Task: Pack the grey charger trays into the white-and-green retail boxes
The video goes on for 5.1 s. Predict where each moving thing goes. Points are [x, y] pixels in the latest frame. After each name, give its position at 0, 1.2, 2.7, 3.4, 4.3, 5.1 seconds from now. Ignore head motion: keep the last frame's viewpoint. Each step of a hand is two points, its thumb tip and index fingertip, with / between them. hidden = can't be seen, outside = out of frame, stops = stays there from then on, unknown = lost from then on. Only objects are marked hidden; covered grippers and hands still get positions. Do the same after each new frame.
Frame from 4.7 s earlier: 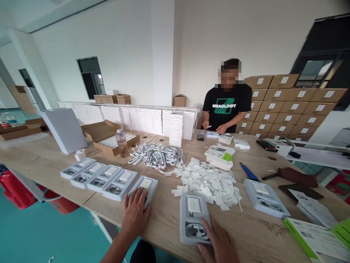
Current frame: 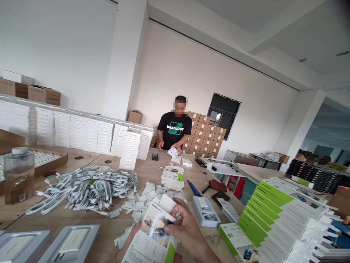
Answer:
white-and-green retail box: [153, 237] outside outside outside outside outside
small white hang tab: hidden hidden hidden hidden [166, 228] [167, 236]
left hand: [149, 220]/[158, 220] [166, 234]/[169, 231] [174, 260]/outside [168, 239]/[166, 245] [166, 227]/[160, 241] [170, 241]/[166, 253]
right hand: [166, 230]/[173, 221] [183, 236]/[179, 221] outside [177, 231]/[181, 227] [176, 224]/[172, 221] [172, 231]/[171, 230]

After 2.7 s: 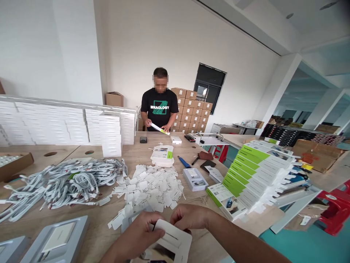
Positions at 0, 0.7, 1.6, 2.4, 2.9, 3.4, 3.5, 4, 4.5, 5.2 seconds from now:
white-and-green retail box: [167, 250] [156, 243] [153, 244] [162, 237] [151, 245] [153, 243] [153, 244] [156, 241] [152, 241] [158, 235]
small white hang tab: hidden hidden [156, 205] [158, 211] [153, 207] [155, 211] [155, 211] [156, 214] [151, 205] [161, 191]
left hand: [165, 230]/[167, 234] [158, 215]/[158, 219] [155, 205]/[151, 217] [161, 216]/[158, 225] [155, 209]/[150, 221] [156, 212]/[148, 223] [157, 213]/[149, 224] [158, 214]/[149, 225] [153, 205]/[153, 217] [154, 207]/[153, 198]
right hand: [175, 231]/[172, 235] [169, 202]/[173, 198] [165, 200]/[161, 198] [163, 206]/[162, 205] [167, 202]/[168, 203] [162, 204]/[158, 204] [162, 204]/[159, 205] [163, 208]/[161, 208] [181, 198]/[180, 198] [165, 194]/[163, 195]

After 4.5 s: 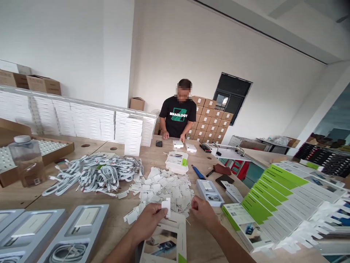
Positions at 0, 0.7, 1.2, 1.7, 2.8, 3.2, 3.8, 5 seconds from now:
white-and-green retail box: [164, 243] [171, 238] [169, 241] [167, 241] [179, 240] outside outside outside
small white hang tab: [166, 207] [177, 195] hidden hidden hidden hidden hidden hidden
left hand: [168, 207]/[166, 220] [169, 209]/[167, 201] [166, 213]/[167, 210] [170, 217]/[168, 211] unknown
right hand: [194, 208]/[193, 207] [180, 200]/[178, 200] [179, 215]/[174, 215] [176, 213]/[172, 200] [201, 211]/[204, 210] outside/[213, 246] outside/[212, 262] outside

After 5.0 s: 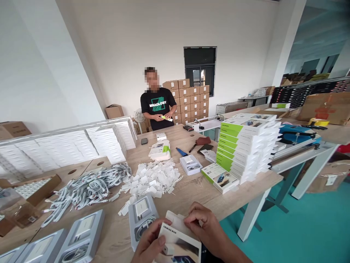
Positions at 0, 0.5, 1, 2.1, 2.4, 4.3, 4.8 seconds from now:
white-and-green retail box: [179, 247] [184, 248] [179, 246] [146, 231] [117, 226] [121, 225] [126, 219]
left hand: [165, 236]/[170, 224] [168, 240]/[169, 216] [165, 230]/[167, 220] [124, 225]/[121, 216] [105, 228]/[110, 216] [105, 229]/[108, 221] [106, 229]/[109, 221]
right hand: [186, 221]/[187, 227] [185, 231]/[188, 231] [187, 225]/[181, 226] [188, 214]/[183, 213] [186, 215]/[187, 216] unknown

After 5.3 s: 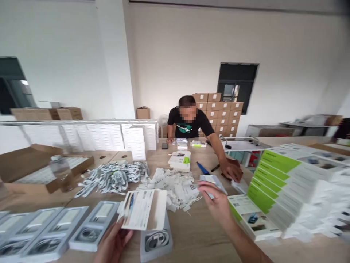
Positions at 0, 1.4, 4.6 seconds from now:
white-and-green retail box: [141, 210] hidden [175, 223]
right hand: [199, 191]/[195, 190] [222, 209]/[222, 196] [191, 218]/[192, 197]

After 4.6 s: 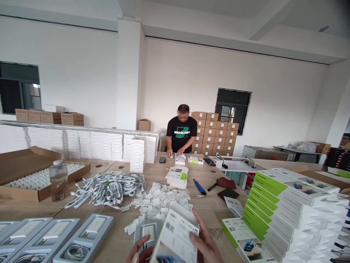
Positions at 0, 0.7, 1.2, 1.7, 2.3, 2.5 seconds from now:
white-and-green retail box: [175, 240] hidden hidden outside outside outside

